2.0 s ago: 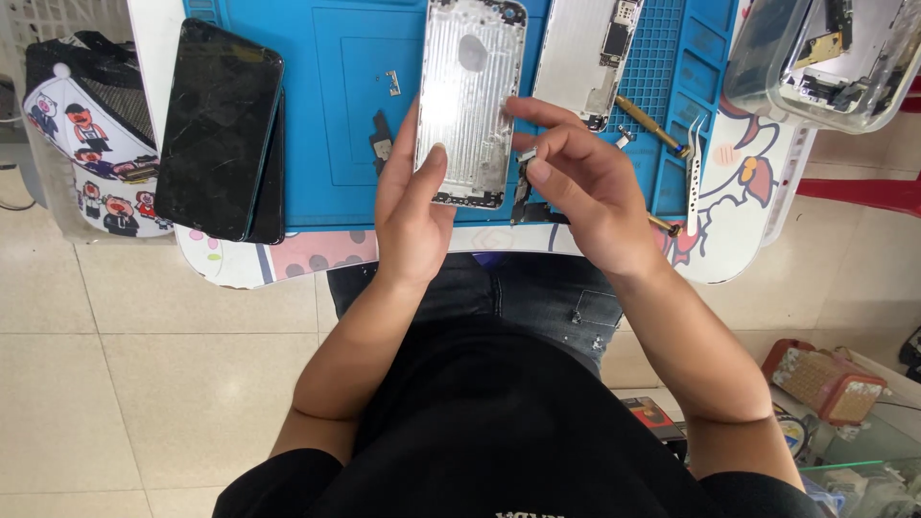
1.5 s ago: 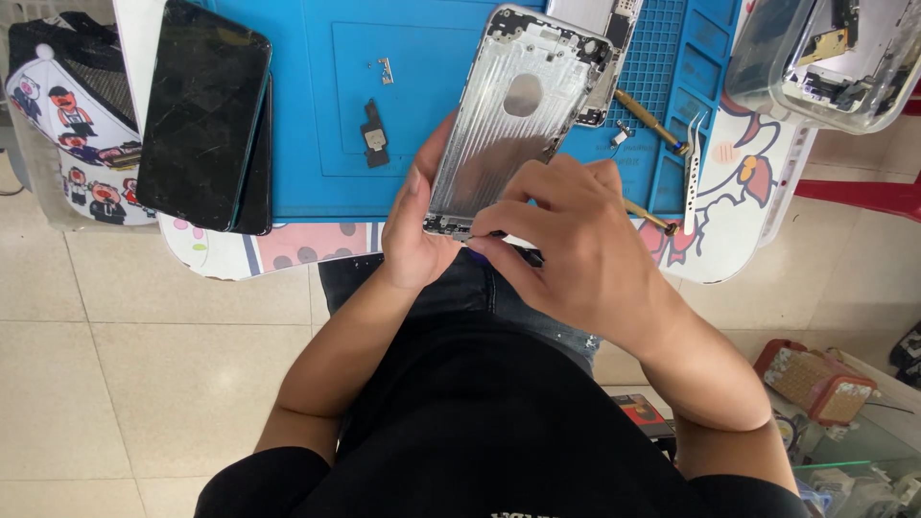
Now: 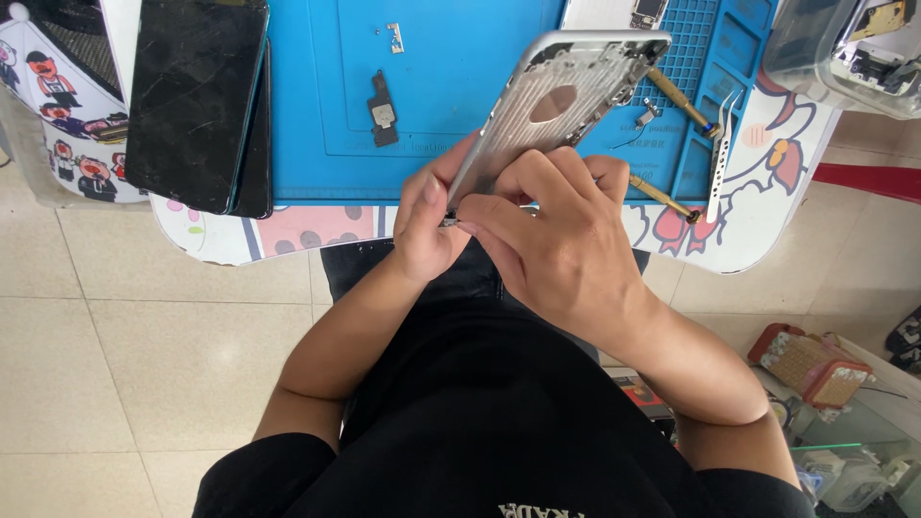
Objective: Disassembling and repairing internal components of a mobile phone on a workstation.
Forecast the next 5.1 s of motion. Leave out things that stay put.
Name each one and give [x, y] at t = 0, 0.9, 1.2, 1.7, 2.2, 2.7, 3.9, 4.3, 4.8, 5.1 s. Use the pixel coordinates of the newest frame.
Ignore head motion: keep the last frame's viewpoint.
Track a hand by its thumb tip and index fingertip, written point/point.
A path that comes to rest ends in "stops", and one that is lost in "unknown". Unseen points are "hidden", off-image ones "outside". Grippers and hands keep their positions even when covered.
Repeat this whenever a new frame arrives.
silver phone back housing with oval cutout: [547, 118] [524, 105] [512, 89] [493, 84] [496, 87] [466, 134] [484, 85] stops
black charging port flex cable: hidden [502, 204] [494, 198] [490, 194] [509, 197] [497, 228] [499, 177] [502, 169] stops
left hand: [430, 180]/[488, 131] [422, 156]/[476, 103] [419, 144]/[467, 91] [415, 142]/[468, 107] [443, 159]/[467, 95] [447, 192]/[442, 133] [477, 191]/[457, 125] [489, 201]/[500, 167] [486, 197]/[495, 169] [485, 194]/[494, 170]
right hand: [470, 231]/[464, 220] [467, 216]/[445, 202] [468, 226]/[453, 193] [483, 212]/[451, 193] [492, 212]/[512, 155] [516, 237]/[528, 245] [520, 204]/[525, 179] [537, 201]/[536, 170] [514, 201]/[510, 183] [503, 214]/[507, 183]

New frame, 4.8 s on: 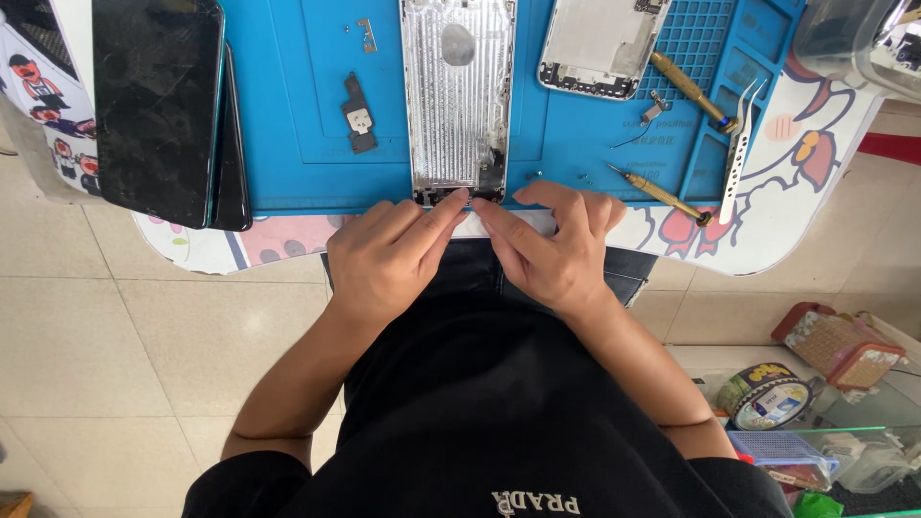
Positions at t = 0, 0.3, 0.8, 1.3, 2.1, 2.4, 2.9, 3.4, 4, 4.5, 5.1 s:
black charging port flex cable: [485, 184] [485, 182] [481, 189] [485, 182] [482, 179] [482, 179] [466, 189] stops
gold precision screwdriver: [662, 196] [662, 196] [662, 196] [662, 196] [662, 196] [662, 196] [662, 196] [649, 191] [708, 185] [674, 209] [666, 184]
left hand: [457, 218]/[464, 191] [457, 214]/[463, 192] [455, 217]/[464, 197] [453, 215]/[465, 196] [460, 215]/[449, 200] [460, 216]/[449, 202] [465, 220]/[445, 175] [534, 232]/[547, 216] [559, 240]/[575, 222] [558, 232]/[576, 217] [559, 231]/[579, 215]
right hand: [489, 220]/[482, 205] [477, 234]/[478, 205] [477, 209]/[487, 154] [500, 224]/[490, 205] [488, 222]/[488, 205] [488, 222]/[488, 204] [508, 241]/[516, 226] [646, 195]/[662, 190] [729, 190]/[754, 188] [677, 191]/[699, 171] [654, 162]/[661, 159]

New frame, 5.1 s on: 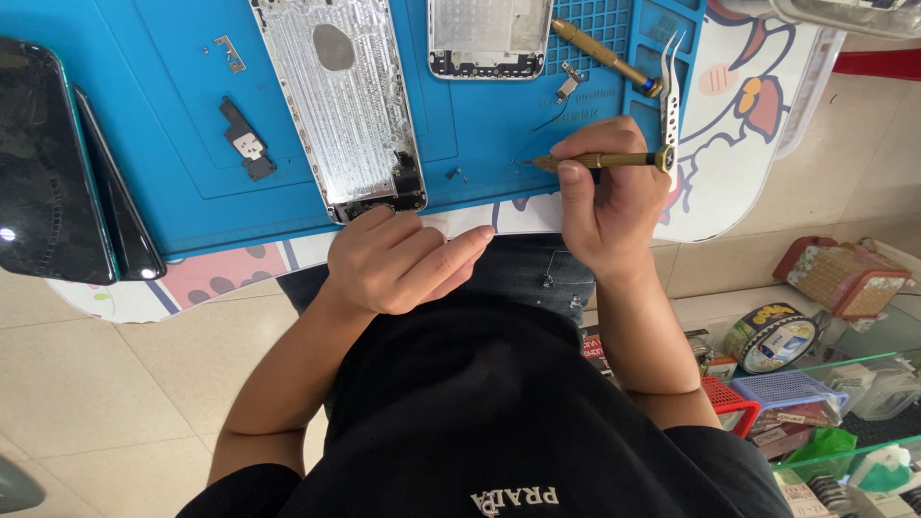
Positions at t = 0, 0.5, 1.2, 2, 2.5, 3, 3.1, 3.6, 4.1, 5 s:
gold precision screwdriver: [602, 161] [619, 168] [618, 174] [618, 173] [524, 229] [403, 225] [395, 227] [394, 232] [388, 236] [296, 267]
left hand: [475, 239]/[486, 223] [516, 201]/[498, 156] [524, 197]/[505, 172] [519, 204]/[501, 168] [299, 256]/[295, 229] [327, 245]/[316, 227] [325, 233]/[316, 228] [326, 231]/[315, 231] [324, 231]/[314, 233] [325, 241]/[313, 241]
right hand: [564, 151]/[571, 147] [592, 173]/[590, 155] [586, 180]/[587, 161] [588, 178]/[587, 159] [476, 226]/[497, 209] [360, 214]/[359, 207] [353, 213]/[354, 207] [354, 216]/[353, 212] [348, 217]/[348, 214] [303, 261]/[274, 251]

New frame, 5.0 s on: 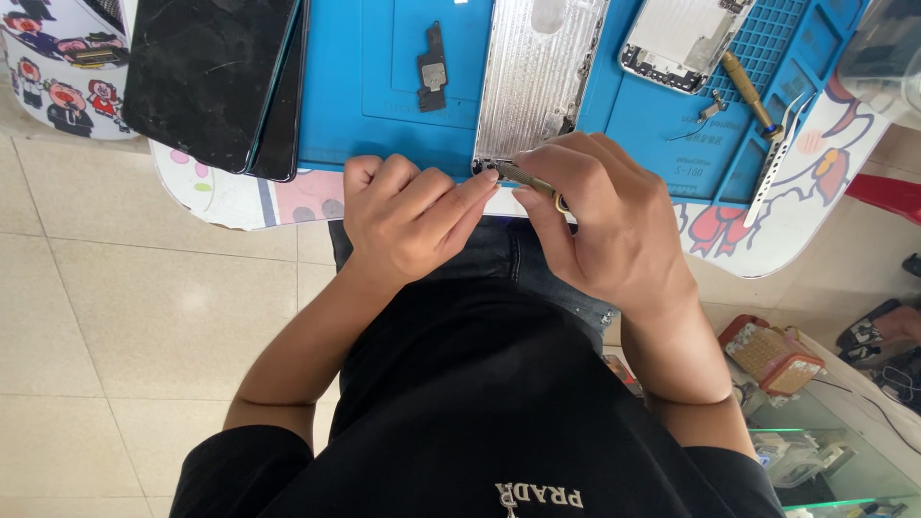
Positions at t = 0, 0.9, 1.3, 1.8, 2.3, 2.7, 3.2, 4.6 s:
gold precision screwdriver: [535, 184] [507, 185] [515, 188] [526, 191] [720, 165] [752, 163] [746, 157] [731, 178]
left hand: [491, 181]/[491, 176] [490, 189]/[492, 178] [488, 191]/[492, 183] [493, 188]/[489, 184] [494, 188]/[492, 183] [568, 173]/[589, 166] [602, 161]/[649, 152] [633, 173]/[640, 151]
right hand: [514, 186]/[537, 160] [509, 195]/[546, 190] [512, 196]/[530, 195] [509, 187]/[522, 191] [706, 151]/[720, 144] [771, 156]/[752, 147] [751, 136]/[726, 147] [726, 181]/[717, 164]

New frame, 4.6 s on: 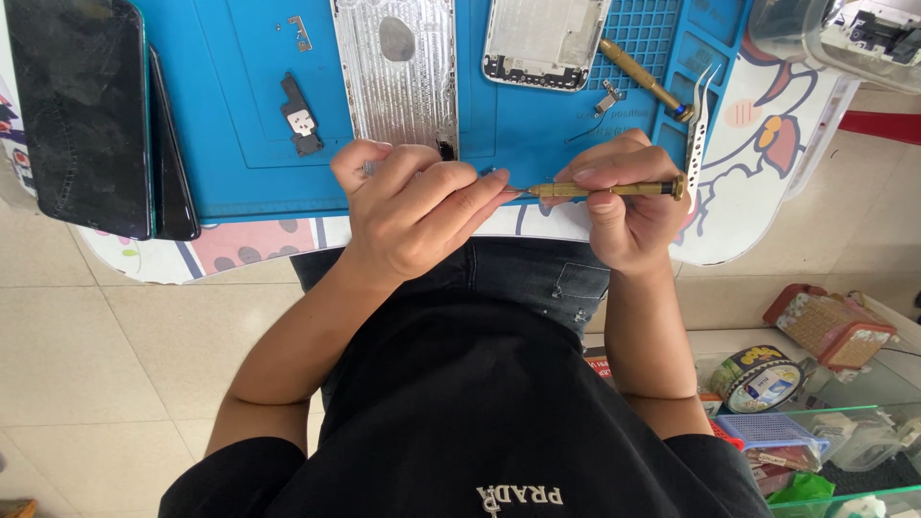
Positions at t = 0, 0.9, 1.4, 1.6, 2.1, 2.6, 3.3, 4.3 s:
gold precision screwdriver: [602, 190] [458, 239] [435, 227] [431, 229] [430, 227] [392, 234] [328, 131] [322, 180]
left hand: [509, 196]/[500, 177] [378, 243]/[361, 227] [372, 232]/[356, 215] [369, 231]/[353, 215] [369, 231]/[352, 215] [367, 231]/[353, 217] [367, 235]/[351, 223] [363, 241]/[351, 231]
right hand: [590, 195]/[592, 175] [435, 232]/[439, 210] [397, 215]/[401, 206] [396, 216]/[397, 206] [396, 216]/[397, 207] [359, 224]/[349, 215] [373, 208]/[359, 204] [323, 178]/[302, 162]

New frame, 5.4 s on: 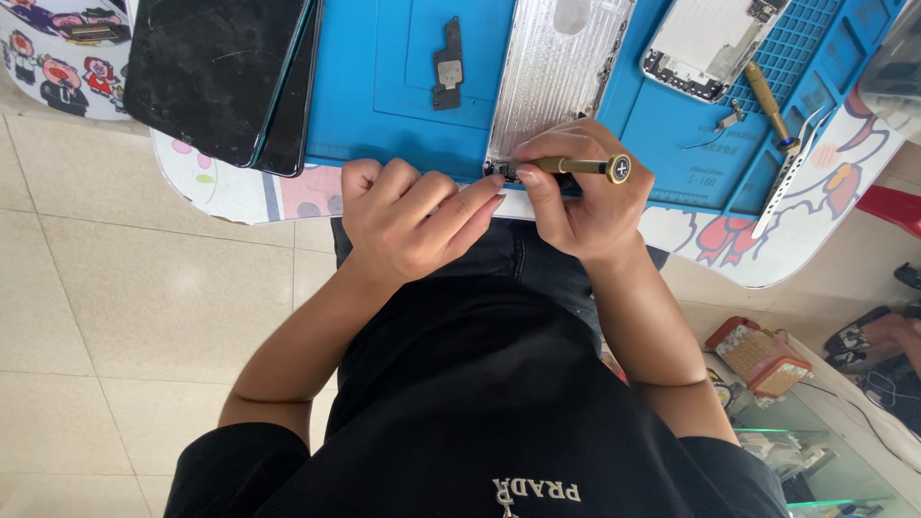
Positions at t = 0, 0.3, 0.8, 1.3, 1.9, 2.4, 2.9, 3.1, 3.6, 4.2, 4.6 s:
gold precision screwdriver: [567, 165] [568, 167] [565, 170] [579, 166] [598, 182] [604, 182] [604, 181] [602, 179] [615, 164] [572, 186] [560, 192]
left hand: [499, 193]/[494, 178] [500, 192]/[494, 179] [501, 194]/[495, 177] [497, 198]/[493, 180] [517, 186]/[501, 165] [512, 185]/[501, 166] [514, 188]/[501, 168] [513, 187]/[499, 171] [499, 209]/[488, 185] stops
right hand: [517, 157]/[533, 152] [514, 159]/[533, 155] [514, 161]/[533, 155] [523, 162]/[542, 155] [552, 181]/[561, 163] [557, 182]/[564, 164] [557, 180]/[563, 165] [556, 181]/[563, 164] [569, 158]/[578, 149] [516, 169]/[529, 165] [512, 172]/[523, 169]

